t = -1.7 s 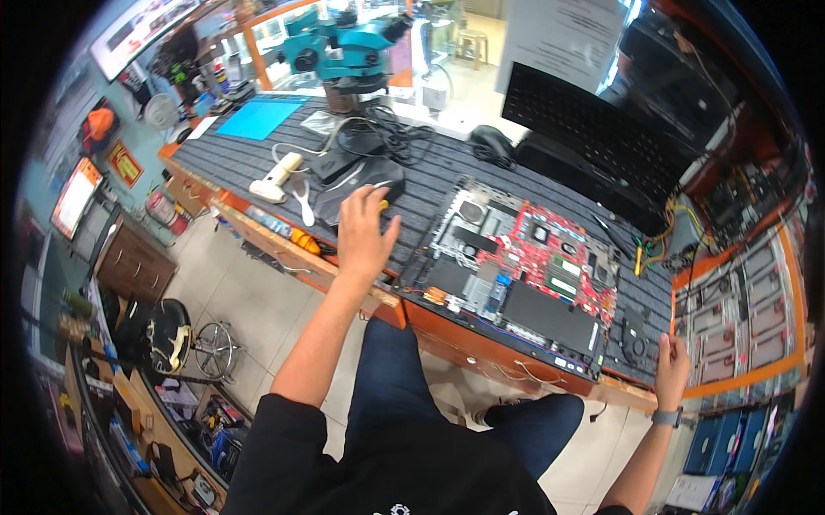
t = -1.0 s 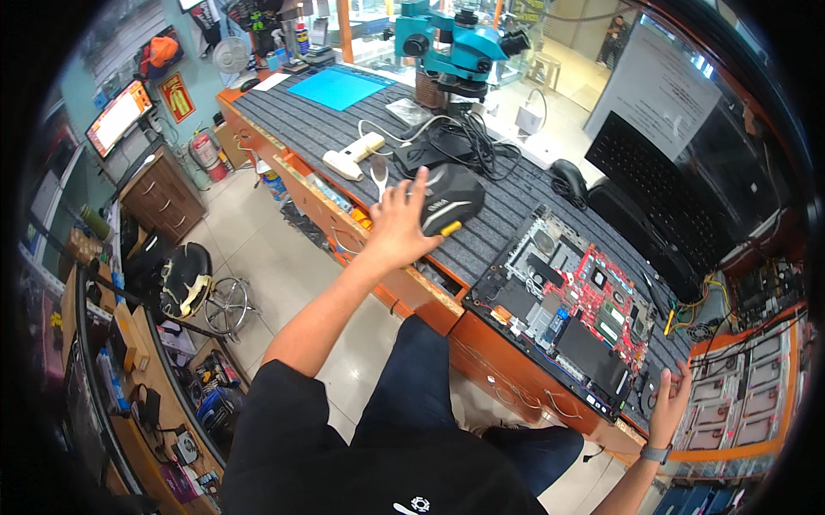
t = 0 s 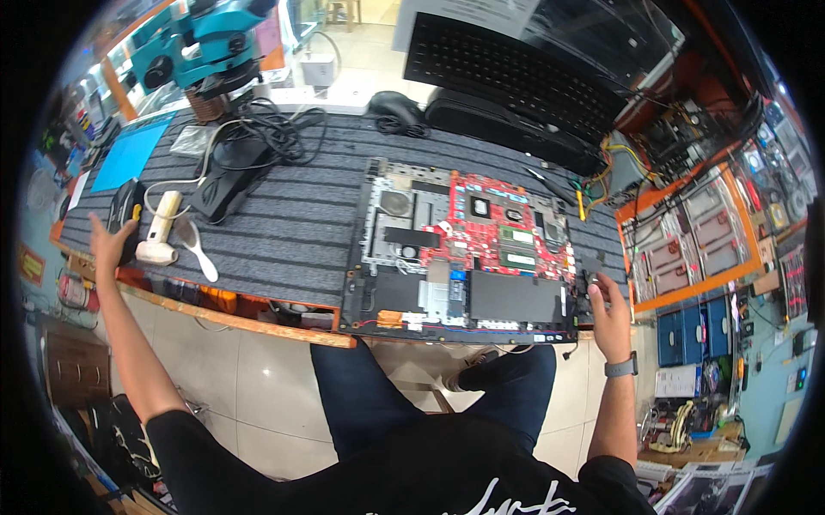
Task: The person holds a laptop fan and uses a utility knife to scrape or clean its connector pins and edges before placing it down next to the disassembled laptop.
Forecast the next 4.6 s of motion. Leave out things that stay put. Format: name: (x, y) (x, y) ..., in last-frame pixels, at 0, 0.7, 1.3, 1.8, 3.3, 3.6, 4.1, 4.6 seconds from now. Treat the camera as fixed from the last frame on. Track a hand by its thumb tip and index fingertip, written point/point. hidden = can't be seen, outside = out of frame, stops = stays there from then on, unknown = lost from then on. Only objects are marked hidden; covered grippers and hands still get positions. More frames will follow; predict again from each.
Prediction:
black tool case with yellow latch: (125, 216) (142, 220) stops
disassembled laptop with red motherboard: (464, 252) (468, 256) (425, 247) stops
left hand: (147, 219)/(114, 208) (396, 339)/(343, 266) (346, 331)/(290, 250) (308, 169)/(312, 157) (535, 388)/(536, 362) (580, 317)/(573, 301) (579, 305)/(579, 303) (569, 289)/(567, 291)
right hand: (602, 295)/(609, 281) (544, 352)/(593, 287) (508, 345)/(560, 275) (511, 344)/(564, 278) (586, 307)/(623, 277) (583, 312)/(622, 271) (579, 327)/(597, 293) (576, 314)/(593, 301)

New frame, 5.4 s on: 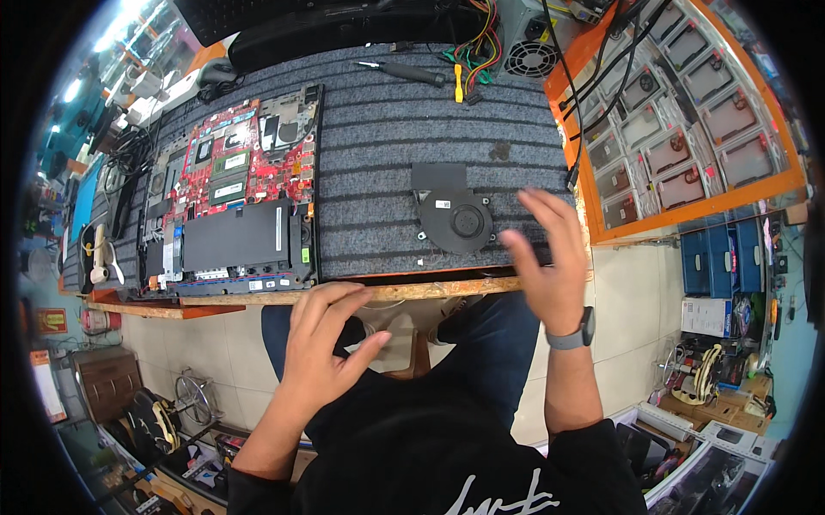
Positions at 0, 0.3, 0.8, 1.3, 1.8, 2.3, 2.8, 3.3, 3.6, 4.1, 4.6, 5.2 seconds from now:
orange wooden tool drawer: (419, 290) (417, 287) (356, 288) (355, 358) (331, 366) (259, 367) stops
left hand: (380, 334)/(369, 292) (383, 339)/(374, 297) (408, 334)/(385, 306) (382, 380)/(367, 354) (356, 368)/(362, 354) (382, 379)/(397, 350) (390, 378)/(415, 344) (389, 376)/(410, 343) (342, 375)/(368, 337) (162, 269)/(148, 220) (163, 291)/(151, 239) (163, 217)/(162, 182)
right hand: (500, 240)/(525, 196) (529, 275)/(534, 269) (537, 283)/(547, 277) (548, 292)/(558, 313) (552, 317)/(564, 340) (551, 316)/(558, 329) (549, 311)/(558, 328) (548, 312)/(555, 327) (565, 303)/(578, 327) (563, 295)/(580, 321) stops

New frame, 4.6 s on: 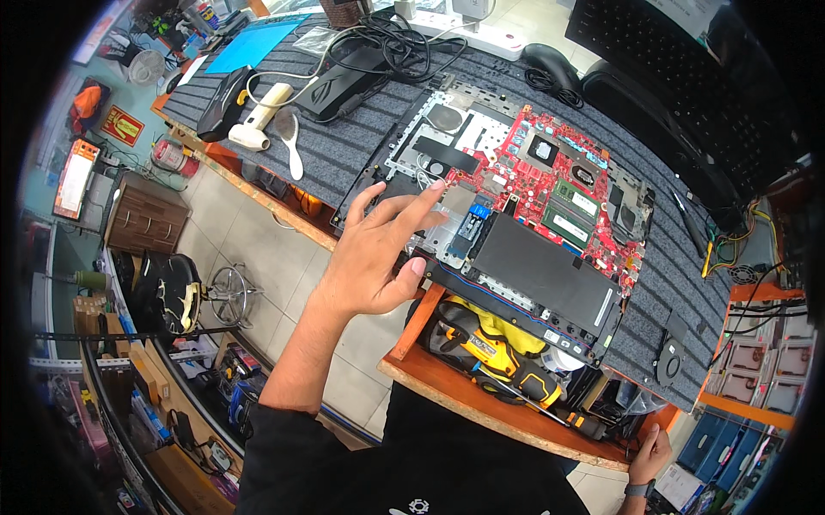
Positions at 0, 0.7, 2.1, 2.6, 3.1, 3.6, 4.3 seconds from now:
left hand: (427, 263)/(432, 183) (429, 157)/(455, 121) (427, 164)/(458, 125) (442, 209)/(488, 158) (445, 224)/(489, 179) (423, 169)/(447, 122) (407, 225)/(436, 158)

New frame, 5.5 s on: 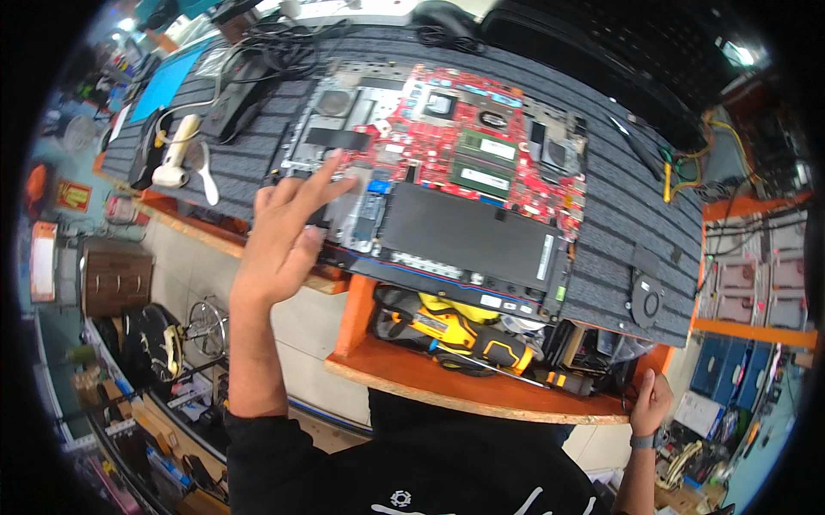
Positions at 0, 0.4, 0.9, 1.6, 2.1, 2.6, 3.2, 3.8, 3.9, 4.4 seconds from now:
left hand: (328, 232)/(338, 157) (320, 246)/(321, 168) (214, 201)/(227, 160) (230, 165)/(251, 150) (232, 165)/(254, 151) (227, 167)/(252, 154) (229, 168)/(254, 153) (242, 233)/(282, 165) (277, 256)/(300, 176) (273, 257)/(291, 173)

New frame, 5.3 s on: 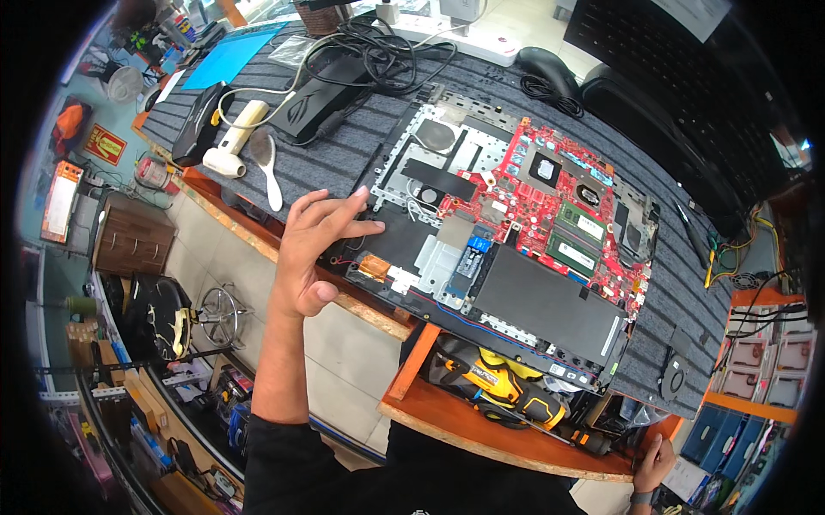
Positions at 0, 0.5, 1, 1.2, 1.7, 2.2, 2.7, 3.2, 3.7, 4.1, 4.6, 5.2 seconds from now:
left hand: (338, 293)/(359, 189) (347, 296)/(362, 190) (353, 303)/(364, 198) (359, 310)/(367, 202) (372, 324)/(385, 226) (517, 427)/(534, 339) (609, 471)/(608, 445) (358, 231)/(361, 191) (386, 270)/(395, 217) (400, 340)/(415, 262) (402, 308)/(394, 225) (393, 322)/(401, 248)
right hand: (660, 436)/(654, 455) (658, 437)/(652, 455) (654, 438)/(647, 457) (654, 440)/(648, 458) (652, 438)/(647, 456) (655, 433)/(652, 445) (682, 386)/(697, 360) (703, 379)/(711, 356) (708, 381)/(721, 363) stops

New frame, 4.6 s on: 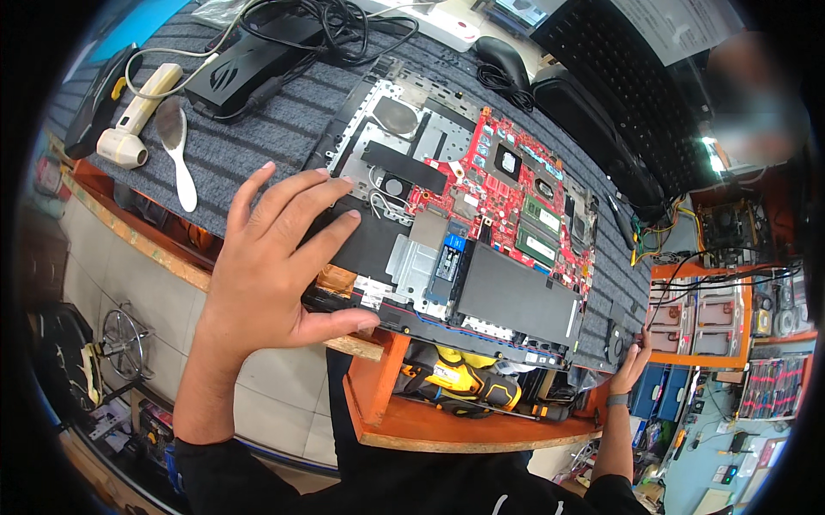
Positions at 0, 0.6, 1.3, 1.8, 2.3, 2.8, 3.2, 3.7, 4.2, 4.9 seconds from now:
black laptop fan: (616, 341) (616, 341) (616, 341) (616, 341) (616, 343) (614, 330) (610, 334) (604, 328) stops
left hand: (373, 324)/(350, 224) (365, 343)/(362, 253) (218, 137)/(271, 132) (317, 198)/(339, 158) (620, 370)/(622, 352) (613, 373)/(614, 360) (606, 374)/(601, 362) (599, 271)/(581, 229) (427, 259)/(396, 169) (444, 322)/(395, 196)
right hand: (636, 345)/(645, 330) (636, 346)/(646, 330) (630, 340)/(638, 326) (646, 335)/(638, 317) (647, 317)/(631, 298) (657, 309)/(636, 291) (652, 322)/(631, 300) (651, 313)/(630, 293) stops

